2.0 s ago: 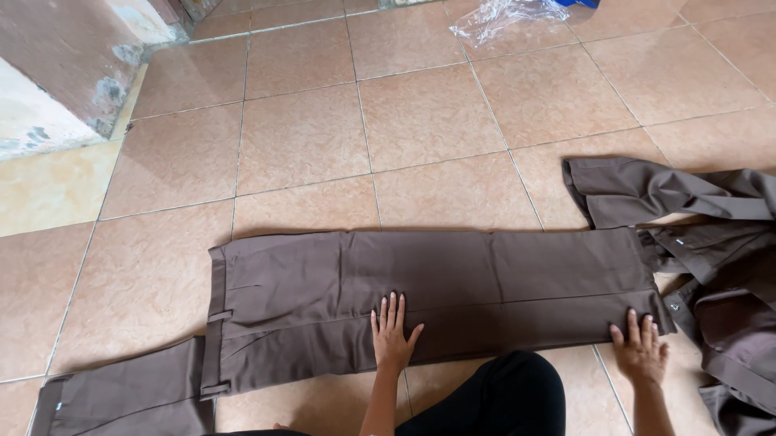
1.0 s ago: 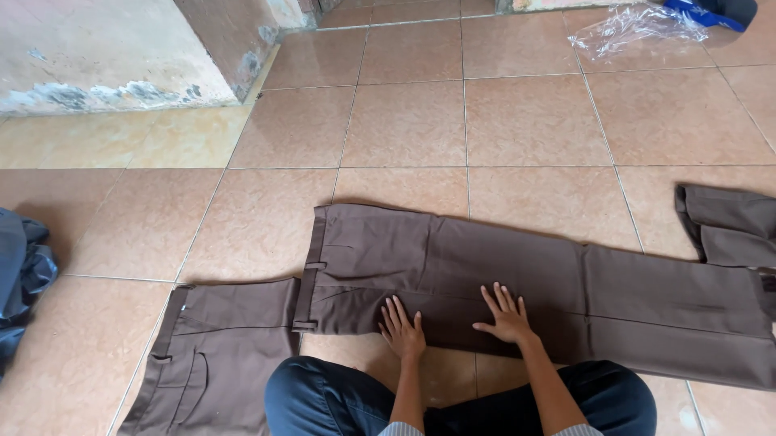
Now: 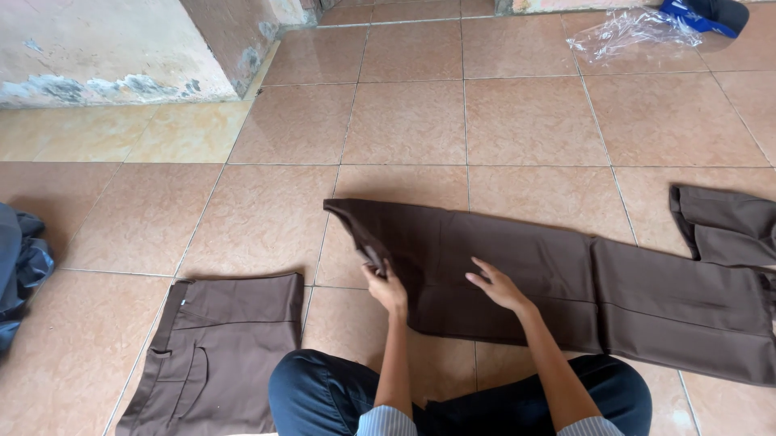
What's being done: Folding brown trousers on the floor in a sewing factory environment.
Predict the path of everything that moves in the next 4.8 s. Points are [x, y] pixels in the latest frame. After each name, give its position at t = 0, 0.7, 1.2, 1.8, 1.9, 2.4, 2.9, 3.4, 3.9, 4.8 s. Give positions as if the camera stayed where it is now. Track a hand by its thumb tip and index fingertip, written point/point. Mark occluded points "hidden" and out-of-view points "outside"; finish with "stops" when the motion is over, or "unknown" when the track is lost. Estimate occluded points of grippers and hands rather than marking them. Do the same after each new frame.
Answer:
brown trousers: [533, 281] [549, 283] [551, 281] [532, 273] [532, 273] [529, 283] [521, 282] [521, 279] [521, 269] [528, 270]
left hand: [387, 259]/[375, 260] [409, 251]/[406, 252] [410, 242]/[408, 248] [336, 272]/[341, 286] [350, 291]/[354, 306] [356, 299]/[356, 328] [358, 308]/[353, 326] [386, 282]/[348, 280] [454, 301]/[417, 263] [457, 286]/[424, 258]
right hand: [471, 275]/[478, 260] [488, 241]/[489, 241] [420, 269]/[419, 241] [470, 285]/[453, 267] [468, 307]/[451, 289] [440, 331]/[430, 307] [482, 292]/[495, 274] [573, 277]/[600, 264] [593, 262]/[617, 255] [761, 316]/[765, 313]

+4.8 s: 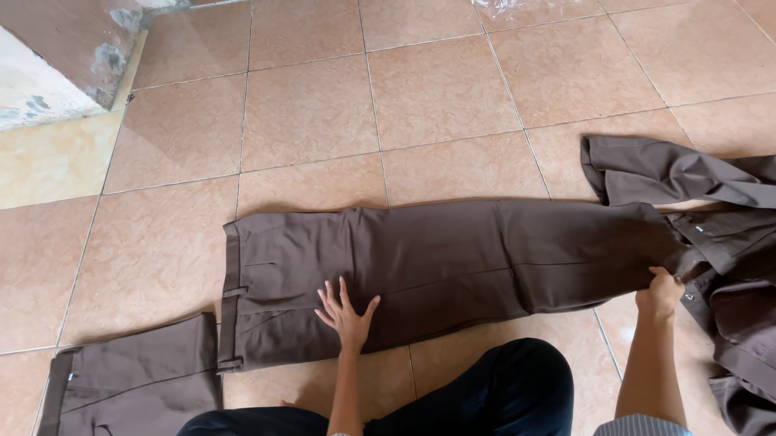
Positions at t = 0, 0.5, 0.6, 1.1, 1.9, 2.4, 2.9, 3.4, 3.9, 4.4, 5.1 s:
brown trousers: [449, 269] [391, 275] [391, 278] [381, 276] [379, 275] [388, 278] [406, 281] [401, 293] [370, 290] [377, 285] [384, 296]
left hand: [382, 300]/[343, 278] [462, 209]/[467, 206] [473, 214]/[459, 208] [407, 239]/[389, 222] [365, 267]/[352, 248] [403, 287]/[387, 263] [410, 289]/[402, 267] [434, 271]/[418, 248] [352, 252]/[347, 237] [311, 273]/[301, 266] [331, 282]/[323, 272]
right hand: [656, 269]/[659, 264] [513, 268]/[503, 247] [482, 280]/[465, 246] [443, 284]/[430, 262] [493, 257]/[499, 242] [522, 249]/[529, 247] [543, 265]/[554, 268] [499, 231]/[506, 229] [343, 286]/[347, 266] [381, 282]/[387, 265] [443, 273]/[448, 255]

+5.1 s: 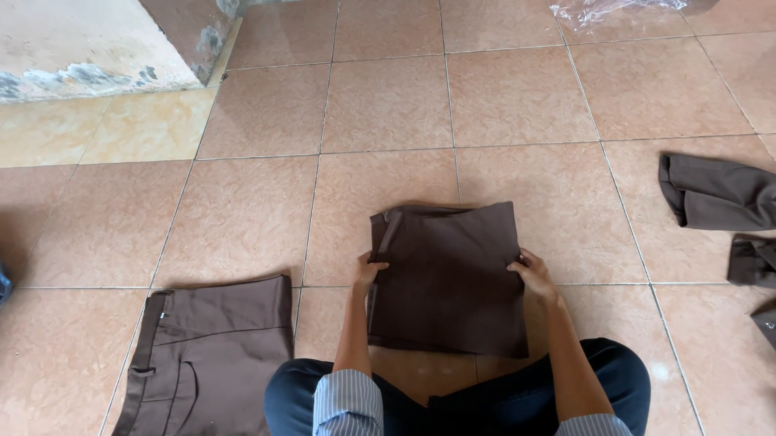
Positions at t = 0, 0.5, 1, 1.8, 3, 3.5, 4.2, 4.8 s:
brown trousers: [446, 279] [461, 237] [461, 277] [466, 277] [137, 352] [189, 358] [303, 287] [303, 287]
left hand: [391, 261]/[383, 251] [382, 229]/[386, 231] [376, 267]/[372, 265] [403, 257]/[387, 256] [104, 317]/[89, 313] [157, 365]/[134, 365] [307, 273]/[300, 265] [481, 311]/[475, 303]
right hand: [506, 265]/[510, 249] [532, 227]/[538, 230] [543, 276]/[535, 275] [521, 266]/[525, 264] [259, 302]/[273, 272] [292, 340]/[301, 321] [375, 304]/[377, 305] [682, 311]/[675, 307]

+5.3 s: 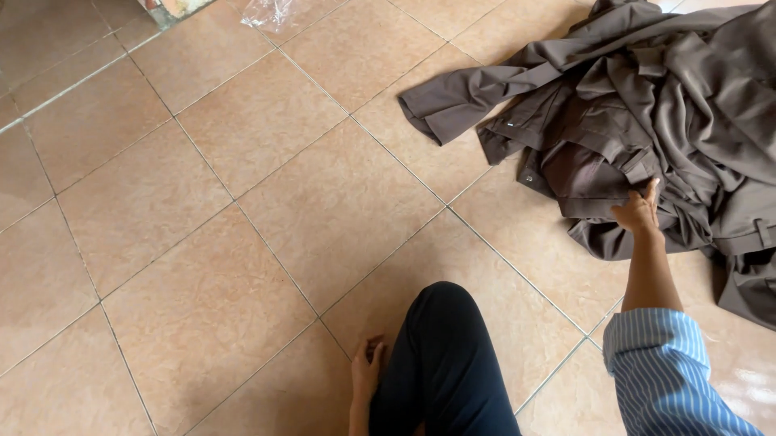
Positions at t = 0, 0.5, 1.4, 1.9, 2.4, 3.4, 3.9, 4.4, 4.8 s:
brown trousers: [594, 157] [566, 139] [488, 210] [467, 220] [415, 253] [296, 294] [326, 289] stops
left hand: [382, 345]/[381, 336] [387, 342]/[387, 334] [400, 273]/[391, 261] [333, 259]/[335, 242] [282, 291]/[283, 279] [349, 338]/[330, 306] [275, 353]/[242, 349] [274, 344]/[264, 317] [263, 328]/[248, 326]
right hand: [616, 208]/[628, 194] [515, 169]/[528, 150] [369, 283]/[366, 268] [481, 238]/[490, 183] [490, 196]/[495, 192] [346, 329]/[323, 270] [418, 295]/[407, 290] [319, 388]/[309, 355] [328, 377]/[327, 374]

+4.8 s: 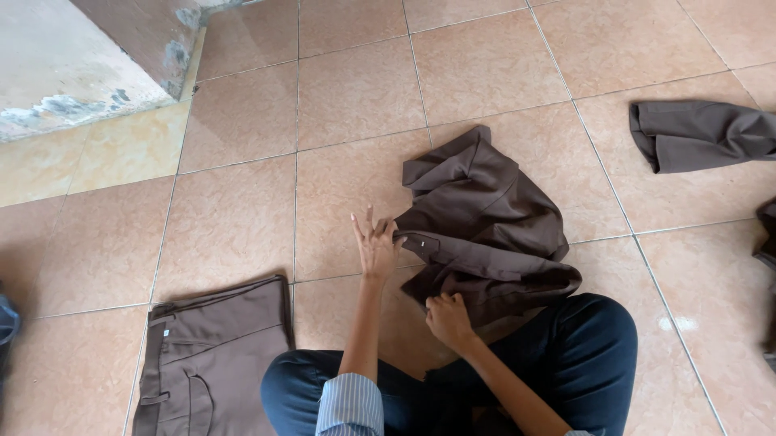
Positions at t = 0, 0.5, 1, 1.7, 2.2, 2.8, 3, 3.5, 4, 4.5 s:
brown trousers: [485, 230] [482, 220] [473, 223] [501, 226] [492, 229] [474, 213] [478, 203] [509, 92] [455, 212] [457, 215]
left hand: [404, 240]/[394, 232] [466, 225]/[457, 194] [422, 213]/[421, 197] [425, 244]/[418, 230] [407, 221]/[404, 232] [459, 235]/[461, 227] [412, 214]/[413, 212] [338, 137]/[334, 117] [322, 262]/[326, 262] [337, 257]/[327, 270]
right hand: [429, 310]/[430, 307] [476, 219]/[472, 215] [503, 266]/[510, 230] [580, 174]/[588, 160] [562, 183]/[584, 160] [457, 275]/[483, 246] [511, 205]/[520, 189] [615, 56]/[603, 1] [510, 243]/[565, 224] [535, 207]/[549, 202]

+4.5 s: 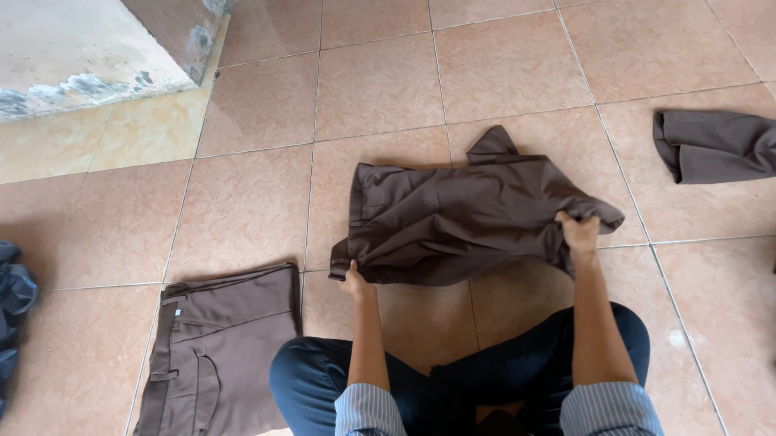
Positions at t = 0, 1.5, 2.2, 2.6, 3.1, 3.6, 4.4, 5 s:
brown trousers: [473, 218] [539, 226] [512, 231] [452, 219] [474, 167] [467, 241] [453, 228] [424, 241]
left hand: [351, 254]/[339, 266] [401, 233]/[405, 250] [393, 250]/[395, 222] [281, 189]/[277, 216] [262, 218]/[280, 227] [369, 268]/[371, 294] [396, 231]/[387, 249] [490, 262]/[472, 216]
right hand: [553, 214]/[568, 210] [466, 281]/[481, 248] [516, 234]/[540, 221] [571, 209]/[593, 183] [556, 191]/[555, 188] [516, 291]/[518, 290] [560, 243]/[557, 240] [487, 258]/[486, 260]

